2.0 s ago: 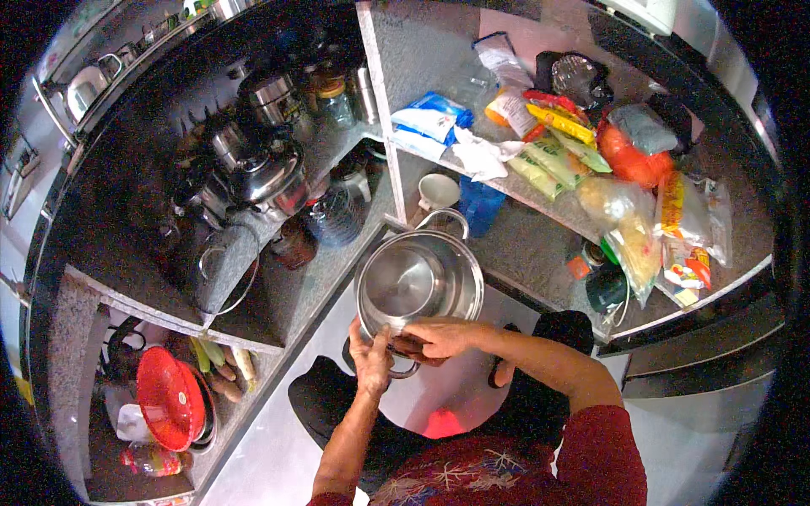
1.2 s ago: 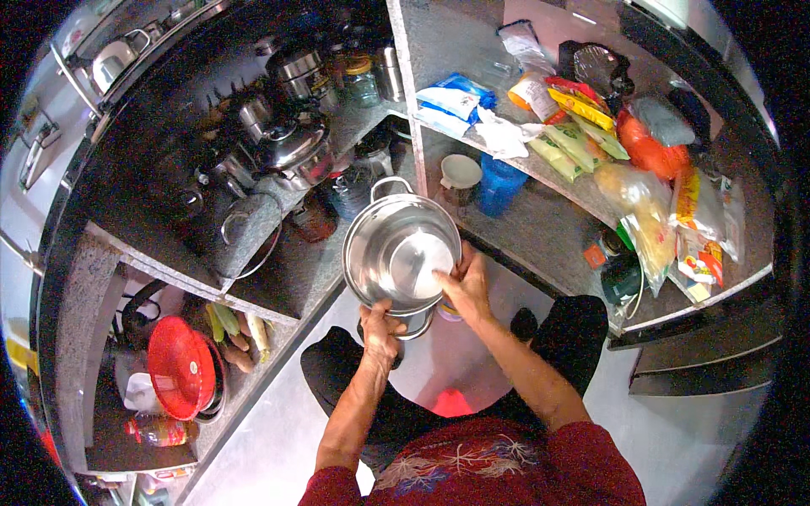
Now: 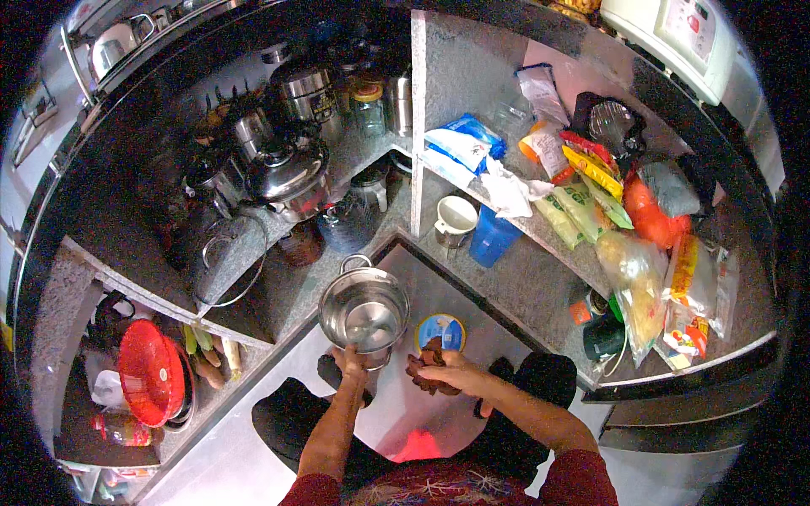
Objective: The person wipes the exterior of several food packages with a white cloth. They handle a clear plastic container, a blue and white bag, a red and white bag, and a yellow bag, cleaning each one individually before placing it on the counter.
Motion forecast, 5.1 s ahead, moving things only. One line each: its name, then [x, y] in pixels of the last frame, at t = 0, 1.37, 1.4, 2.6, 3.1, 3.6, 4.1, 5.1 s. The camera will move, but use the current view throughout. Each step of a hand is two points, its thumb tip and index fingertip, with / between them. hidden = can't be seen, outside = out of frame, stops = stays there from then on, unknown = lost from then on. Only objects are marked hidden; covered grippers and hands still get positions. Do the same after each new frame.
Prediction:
brown cloth: [432, 367] [437, 362] [436, 361] [443, 333] [445, 324] [434, 331] [434, 323] [406, 332]
long clear plastic container: [511, 116] [511, 116] [511, 116] [511, 116] [523, 110] [544, 115] [555, 102] [408, 288]
left hand: [355, 346]/[344, 343] [351, 324]/[329, 326] [351, 322]/[328, 326] [445, 322]/[451, 314] [448, 317]/[452, 309] [439, 317]/[444, 309] [431, 300]/[442, 296] [391, 308]/[413, 304]
right hand: [420, 373]/[419, 372] [430, 367]/[425, 363] [433, 368]/[429, 364] [517, 131]/[527, 108] [549, 113]/[547, 103] [569, 108]/[574, 104] [585, 125]/[586, 121] [429, 390]/[414, 379]

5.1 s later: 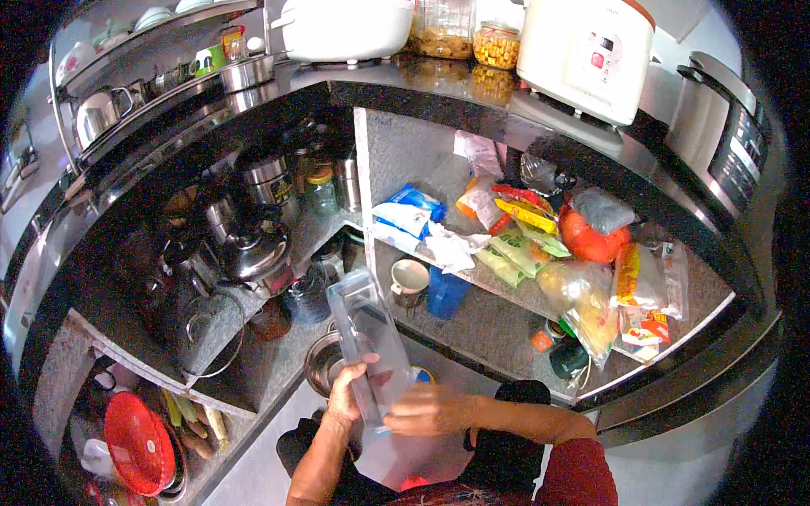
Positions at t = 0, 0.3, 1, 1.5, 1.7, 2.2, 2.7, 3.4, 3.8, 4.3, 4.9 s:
brown cloth: [375, 383] [393, 377] [392, 348] [375, 309] [370, 330] [381, 323] [386, 379] [403, 313] [390, 358] [389, 297] [381, 321]
long clear plastic container: [370, 344] [377, 351] [381, 349] [388, 358] [379, 356] [383, 356] [382, 352] [388, 352] [387, 359] [395, 355] [400, 352]
left hand: [358, 365]/[377, 359] [353, 373]/[386, 357] [374, 366]/[371, 342] [381, 371]/[375, 346] [365, 363]/[377, 351] [372, 372]/[376, 348] [368, 361]/[363, 334] [375, 369]/[366, 333] [390, 385]/[358, 338] [407, 391]/[369, 352] [408, 391]/[368, 351]
right hand: [406, 428]/[390, 421] [414, 363]/[407, 340] [407, 373]/[396, 351] [375, 327]/[370, 301] [376, 358]/[369, 338] [388, 346]/[380, 332] [400, 394]/[391, 394] [410, 330]/[412, 312] [402, 379]/[390, 367] [395, 297]/[399, 288] [387, 340]/[381, 318]

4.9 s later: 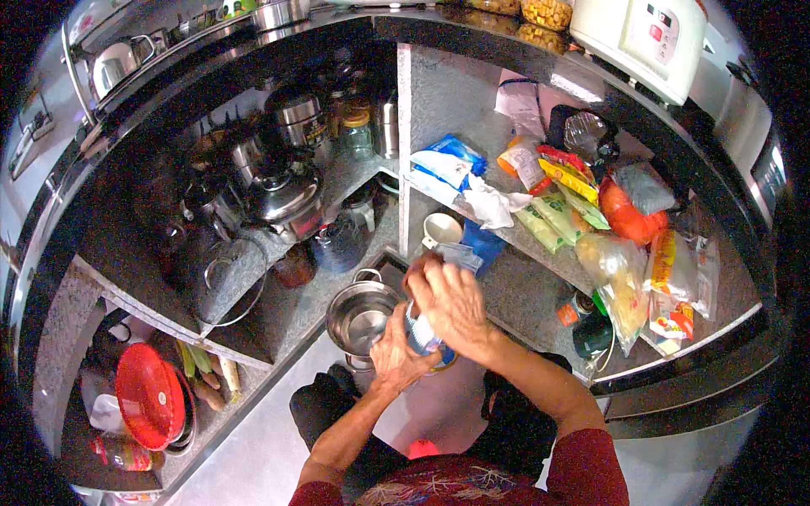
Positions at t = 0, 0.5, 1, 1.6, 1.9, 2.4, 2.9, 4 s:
brown cloth: [419, 273] [459, 255] [465, 252] [453, 289] [456, 359] [415, 278] [422, 376] [467, 341]
long clear plastic container: [435, 309] [448, 313] [438, 315] [420, 311] [397, 296] [419, 299] [431, 309] [422, 308]
left hand: [437, 352]/[400, 305] [435, 361]/[412, 313] [431, 361]/[413, 308] [401, 337]/[412, 295] [375, 315]/[398, 284] [401, 313]/[414, 294] [418, 323]/[420, 294] [407, 325]/[415, 294]
right hand: [424, 295]/[420, 270] [466, 242]/[466, 255] [479, 254]/[475, 242] [465, 271]/[451, 279] [451, 338]/[444, 333] [418, 313]/[410, 294] [429, 385]/[420, 384] [457, 343]/[467, 324]

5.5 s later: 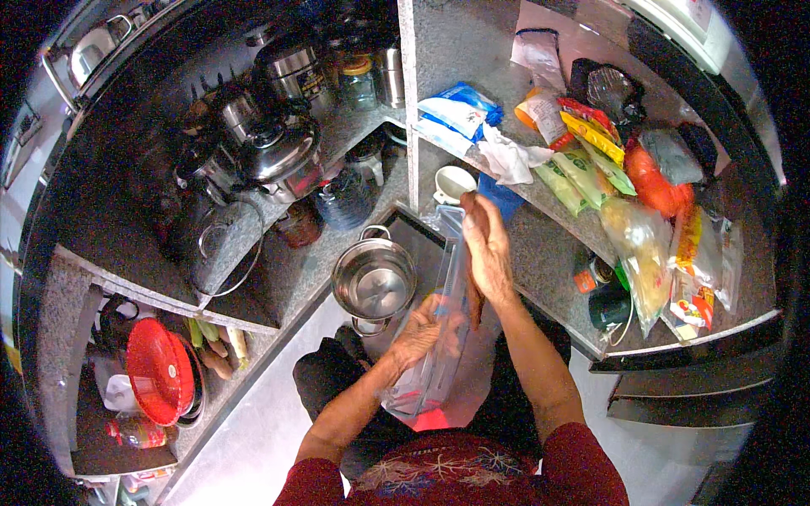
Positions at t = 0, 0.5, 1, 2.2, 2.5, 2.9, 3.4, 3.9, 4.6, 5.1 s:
brown cloth: [473, 288] [398, 324] [459, 272] [450, 288] [451, 282] [423, 269] [450, 283] [437, 315] [445, 299] [419, 337]
long clear plastic container: [433, 319] [409, 291] [425, 310] [421, 282] [417, 264] [420, 270] [407, 302] [407, 264] [412, 281] [395, 274]
left hand: [458, 316]/[453, 305] [445, 306]/[442, 291] [451, 306]/[443, 300] [450, 314]/[444, 277] [444, 302]/[445, 281] [446, 315]/[439, 304] [449, 321]/[448, 302] [426, 302]/[428, 291] [408, 285]/[426, 287] [379, 264]/[403, 265]
right hand: [465, 219]/[472, 198] [393, 365]/[386, 347] [450, 225]/[455, 205] [452, 245]/[455, 229] [458, 239]/[456, 220] [422, 300]/[423, 274] [443, 270]/[445, 255] [448, 265]/[446, 250] [444, 230]/[445, 207] [418, 365]/[397, 358]

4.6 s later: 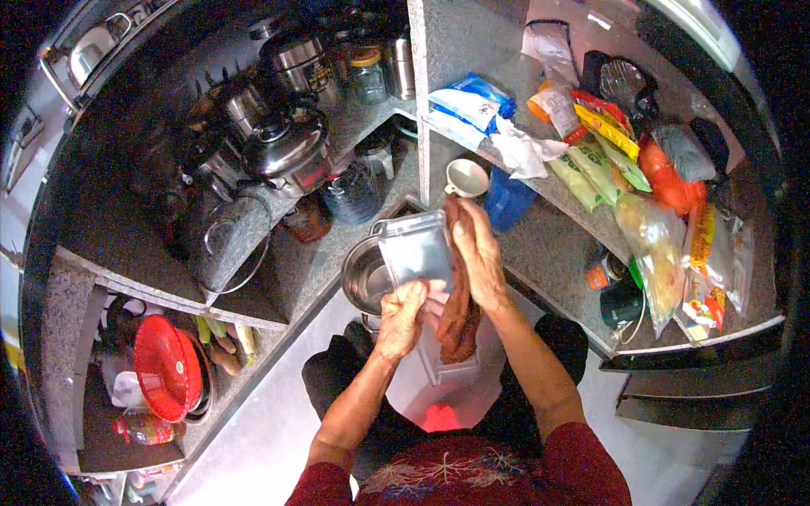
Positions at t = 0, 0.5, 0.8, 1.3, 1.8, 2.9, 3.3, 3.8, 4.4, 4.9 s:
brown cloth: [458, 297] [430, 337] [448, 319] [436, 299] [475, 312] [420, 275] [461, 237] [471, 247] [451, 253] [445, 330]
long clear plastic container: [424, 278] [405, 272] [429, 289] [405, 271] [402, 269] [410, 254] [417, 247] [471, 279] [435, 271] [399, 255]
left hand: [420, 283]/[439, 285] [390, 261]/[415, 261] [418, 269]/[438, 271] [385, 264]/[416, 271] [352, 257]/[378, 240] [400, 265]/[435, 253] [419, 269]/[433, 272] [439, 337]/[452, 335] [443, 324]/[448, 323] [414, 316]/[406, 314]
right hand: [457, 226]/[458, 202] [429, 365]/[408, 358] [436, 289]/[424, 273] [423, 288]/[424, 252] [477, 287]/[476, 270] [413, 308]/[407, 295] [472, 236]/[475, 218] [477, 246]/[478, 219] [462, 263]/[461, 240] [455, 319]/[439, 307]

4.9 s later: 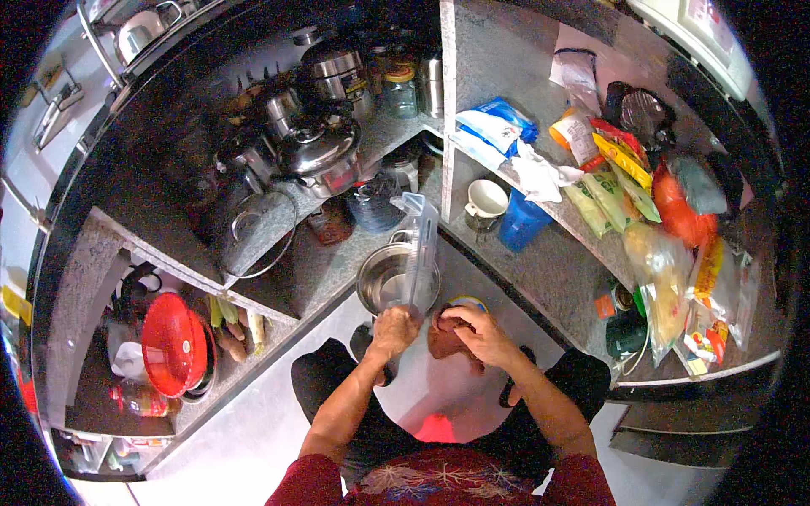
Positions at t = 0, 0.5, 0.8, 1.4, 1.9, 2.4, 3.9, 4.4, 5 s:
brown cloth: [448, 338] [447, 330] [452, 332] [448, 331] [537, 296] [534, 265] [397, 308] [417, 309] [442, 310]
long clear plastic container: [413, 263] [409, 278] [407, 273] [402, 280] stops
left hand: [421, 323]/[413, 321] [409, 326]/[402, 317] [408, 317]/[396, 295] [419, 318]/[394, 292] [418, 320]/[395, 291] [472, 276]/[490, 274] [405, 300]/[420, 314] [418, 294]/[431, 308] [435, 290]/[443, 298]
right hand: [459, 328]/[445, 315] [458, 330]/[447, 313] [461, 327]/[450, 311] [458, 325]/[447, 307] [547, 261]/[535, 264] [548, 227]/[538, 228] [566, 105]/[568, 101] [575, 111]/[578, 111] [596, 79]/[594, 75]

